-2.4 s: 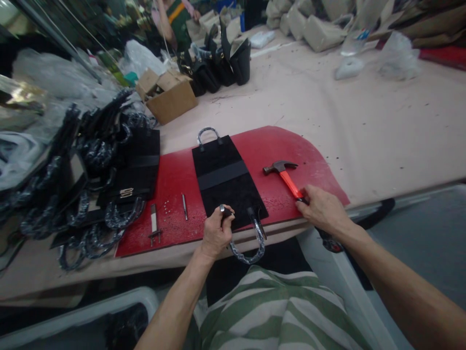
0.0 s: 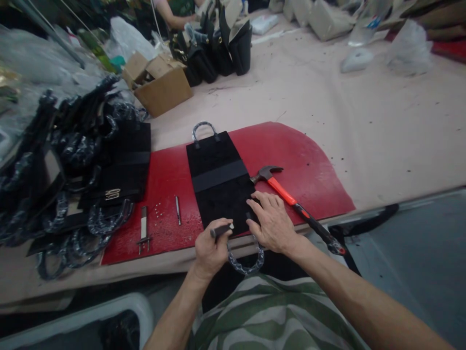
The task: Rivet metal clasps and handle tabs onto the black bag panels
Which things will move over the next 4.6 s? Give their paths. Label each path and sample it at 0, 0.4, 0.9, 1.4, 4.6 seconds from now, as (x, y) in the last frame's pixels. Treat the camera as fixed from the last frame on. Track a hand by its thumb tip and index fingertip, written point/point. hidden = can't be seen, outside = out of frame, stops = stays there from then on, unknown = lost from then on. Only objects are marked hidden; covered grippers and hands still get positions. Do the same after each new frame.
dark flat metal punch: (221, 230) (220, 220) (227, 221) (229, 219) (200, 209)
left hand: (225, 228)/(228, 223) (226, 221)/(228, 217) (230, 221)/(234, 217) (233, 222)/(237, 217) (207, 207)/(210, 205)
right hand: (248, 220)/(247, 202) (248, 220)/(247, 202) (248, 220)/(247, 203) (288, 204)/(290, 198) (245, 223)/(238, 208)

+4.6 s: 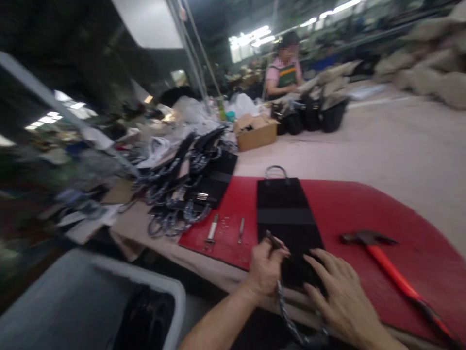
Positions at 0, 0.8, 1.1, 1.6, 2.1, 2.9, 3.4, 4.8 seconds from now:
dark flat metal punch: (275, 242) (232, 219) (231, 223) stops
thin silver hole punch: (241, 229) (241, 229) (241, 229) (241, 229) (241, 229) (241, 229) (241, 229) (281, 256)
two-pronged metal tool with pale handle: (213, 229) (213, 229) (214, 226) (213, 224) (210, 229) (213, 226) (228, 220) (225, 228)
left hand: (279, 244)/(279, 243) (238, 229)/(236, 228) (219, 228)/(217, 229) (223, 230)/(221, 230) (227, 235)/(224, 236) (213, 231)/(210, 234) (230, 223)/(226, 227) (290, 261)/(291, 262)

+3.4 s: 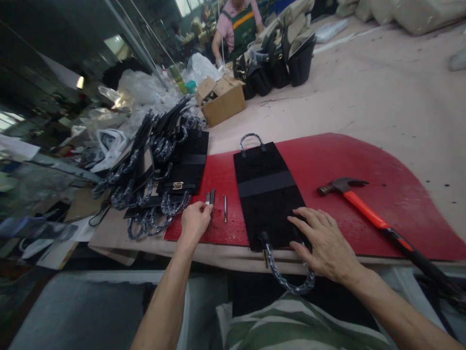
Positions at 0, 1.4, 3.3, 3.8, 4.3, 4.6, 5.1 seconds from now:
claw hammer with orange and black handle: (380, 224) (380, 224) outside (370, 225) (373, 230) stops
thin silver hole punch: (226, 208) (264, 222) (277, 229) (278, 228) (255, 217) (228, 206) (234, 213)
two-pronged metal tool with pale handle: (207, 202) (205, 212) stops
left hand: (210, 205)/(207, 210) (271, 225)/(272, 225) (278, 232)/(282, 233) (279, 232)/(283, 233) (264, 220)/(268, 224) (234, 209)/(233, 213) (232, 217)/(232, 221)
right hand: (293, 239)/(288, 219) (293, 244)/(288, 220) (424, 270)/(404, 279) (367, 226)/(371, 237) (297, 255)/(290, 226) (302, 254)/(305, 229) (311, 264)/(309, 260)

